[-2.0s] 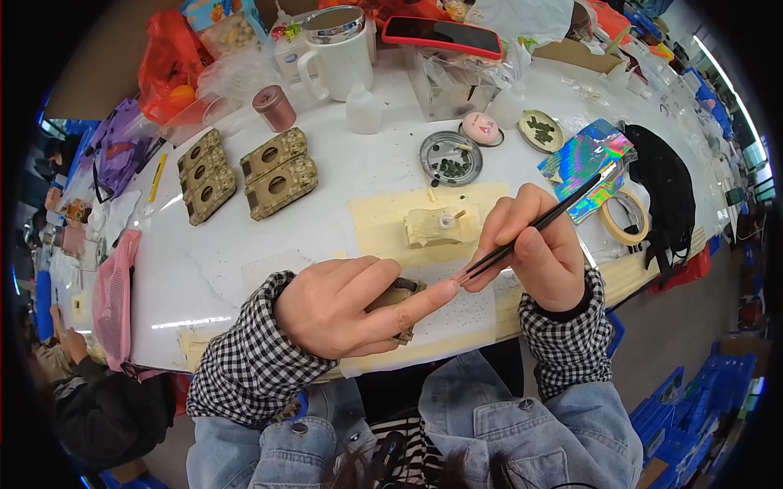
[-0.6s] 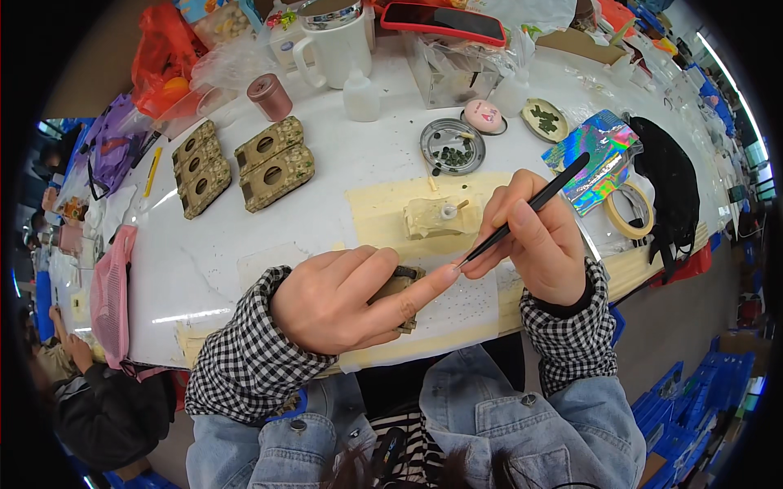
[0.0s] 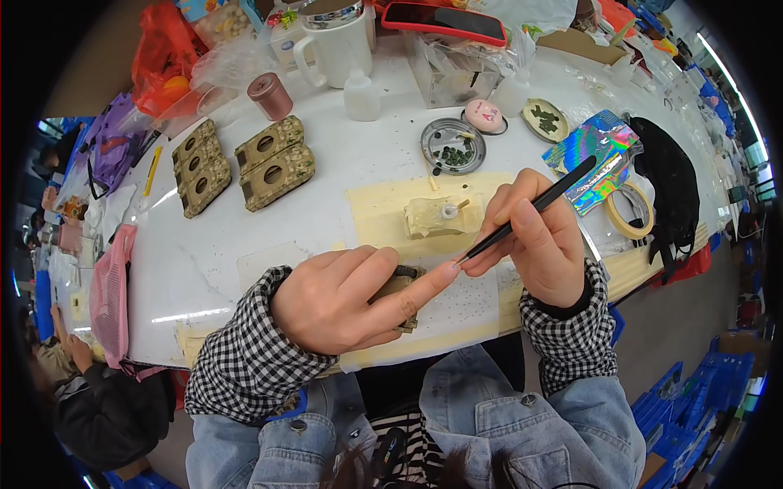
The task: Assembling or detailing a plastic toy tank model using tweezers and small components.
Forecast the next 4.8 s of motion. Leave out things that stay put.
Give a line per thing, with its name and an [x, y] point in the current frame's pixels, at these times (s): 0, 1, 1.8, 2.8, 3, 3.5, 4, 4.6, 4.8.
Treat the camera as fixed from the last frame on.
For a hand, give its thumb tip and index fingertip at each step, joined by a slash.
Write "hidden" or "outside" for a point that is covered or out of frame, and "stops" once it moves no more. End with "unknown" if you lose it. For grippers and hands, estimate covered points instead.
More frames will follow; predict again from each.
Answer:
camouflage toy tank hull: [396, 293] [397, 292] [344, 241] [366, 258] stops
black tweezers: [529, 210] [532, 208] [500, 220] [455, 221] stops
left hand: [387, 308]/[449, 265] [385, 320]/[437, 264] [295, 189]/[360, 193] [325, 195]/[393, 208] [325, 195]/[393, 207] [326, 197]/[393, 209] stops
right hand: [522, 202]/[503, 214] [525, 202]/[503, 215] [473, 233]/[458, 223] [441, 227]/[423, 225] stops

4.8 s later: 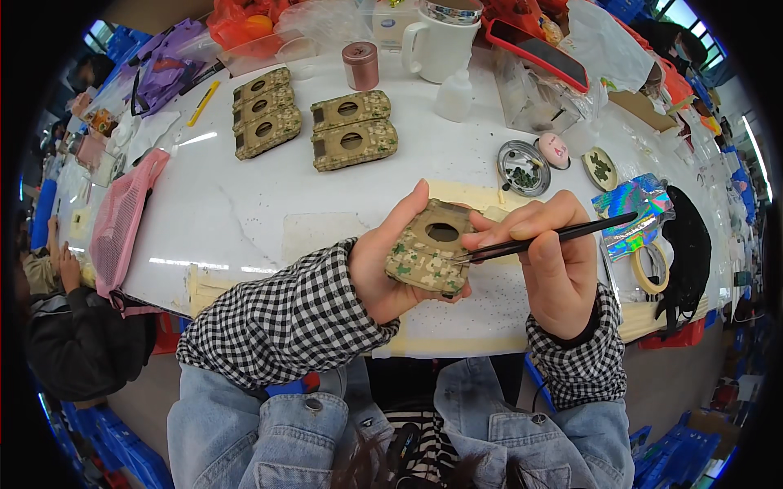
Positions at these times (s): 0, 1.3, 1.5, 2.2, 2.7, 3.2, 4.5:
camouflage toy tank hull: [434, 247] [453, 276] [452, 273] [447, 271] stops
black tweezers: [549, 238] [561, 216] [560, 219] [557, 226] [561, 229] [559, 235] [558, 266]
left hand: [410, 178]/[470, 213] [465, 229]/[472, 232] [464, 230]/[472, 232] [459, 229]/[461, 234] [459, 230]/[462, 237] stops
right hand: [540, 238]/[520, 231] [557, 208]/[533, 205] [553, 211]/[533, 205] [539, 225]/[527, 210] [545, 228]/[533, 212] [534, 237]/[527, 220] [498, 265]/[510, 239]

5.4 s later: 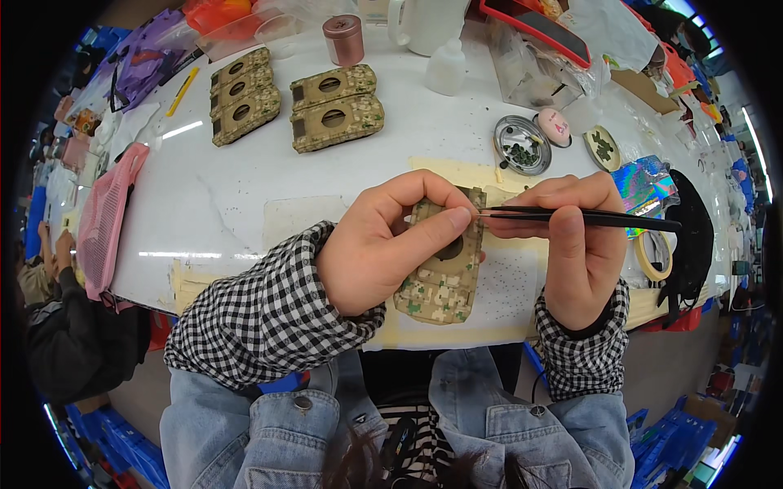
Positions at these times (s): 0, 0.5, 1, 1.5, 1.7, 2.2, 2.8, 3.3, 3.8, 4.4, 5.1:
black tweezers: [580, 216] [579, 216] [578, 211] [578, 209] [579, 208] [576, 213] [579, 209] [578, 202] [573, 203] [571, 202] [580, 205]
left hand: [460, 214]/[467, 219] [459, 220]/[462, 220] [459, 219]/[462, 221] [459, 218]/[462, 222] [460, 215]/[465, 220] [450, 209]/[463, 202] [447, 208]/[463, 196] [457, 209]/[466, 205] [460, 213]/[463, 212] [459, 216]/[463, 214] [450, 198]/[462, 202]
right hand: [564, 210]/[551, 198] [560, 208]/[547, 197] [565, 202]/[546, 195] [567, 201]/[543, 194] [570, 198]/[549, 196] [549, 207]/[543, 182] [573, 202]/[547, 188] [575, 191]/[551, 184] [569, 189]/[542, 188] [570, 188]/[539, 187] [578, 192]/[552, 190]

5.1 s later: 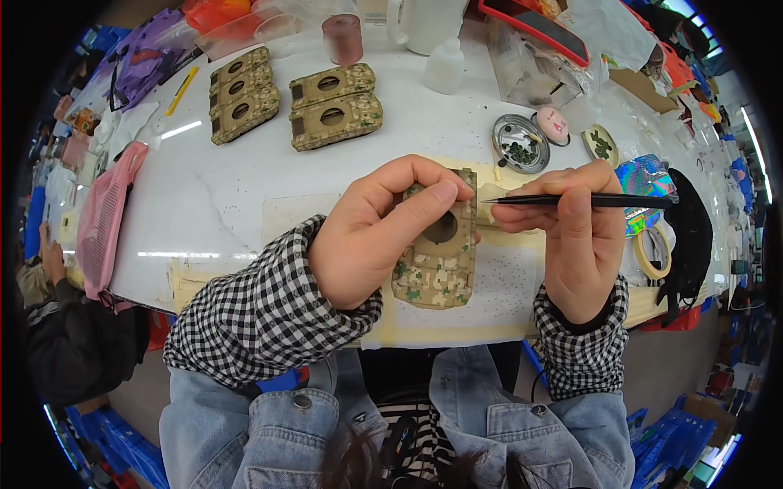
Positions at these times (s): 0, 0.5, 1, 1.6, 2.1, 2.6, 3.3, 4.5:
camouflage toy tank hull: [436, 240] [439, 249] hidden hidden [434, 231] [433, 243] hidden [430, 219]
black tweezers: [577, 200] [574, 201] [571, 201] [570, 200] [580, 201] [587, 183] [570, 188] [596, 213]
left hand: [448, 195]/[460, 199] [455, 211]/[462, 209] unknown

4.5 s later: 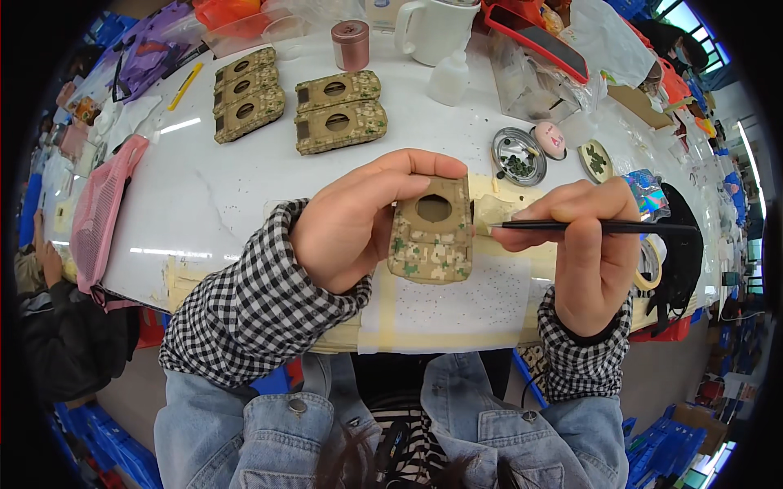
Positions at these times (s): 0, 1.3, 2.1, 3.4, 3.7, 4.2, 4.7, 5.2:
camouflage toy tank hull: [432, 227] [429, 245] stops
black tweezers: [592, 226] [576, 248] [575, 243] [572, 241] stops
left hand: [425, 175]/[458, 174] [441, 205]/[469, 199] [442, 208]/[470, 201] stops
right hand: [584, 217]/[556, 207] [509, 268]/[507, 245] [512, 259]/[507, 241] [522, 256]/[514, 231] [518, 258]/[513, 234] [521, 259]/[513, 235] [522, 254]/[512, 233] [530, 254]/[517, 231]

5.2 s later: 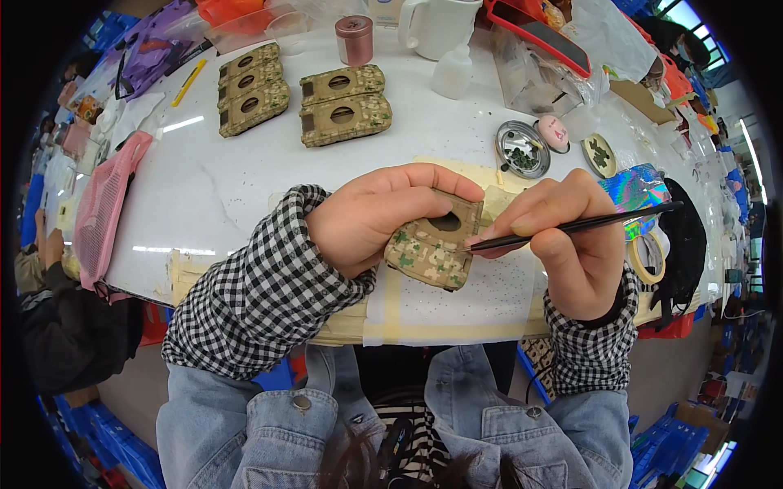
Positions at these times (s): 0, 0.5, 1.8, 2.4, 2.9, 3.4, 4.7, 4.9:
camouflage toy tank hull: [436, 238] [435, 229] [434, 230] [434, 232] [433, 232] [435, 231] [443, 166] [451, 157]
black tweezers: [574, 226] [574, 288] [578, 280] [580, 278] [577, 276] [632, 233] [585, 209] [584, 214]
left hand: [447, 200]/[476, 197] [444, 190]/[478, 191] [445, 191]/[477, 194] [445, 192]/[477, 192] [445, 192]/[477, 192] [445, 193]/[474, 187] [424, 153]/[437, 125] [426, 146]/[436, 111]
right hand: [536, 240]/[523, 219] [514, 300]/[516, 254] [515, 298]/[518, 252] [519, 294]/[523, 255] [500, 292]/[518, 256] [624, 245]/[602, 203] [547, 205]/[551, 186] [542, 214]/[549, 188]

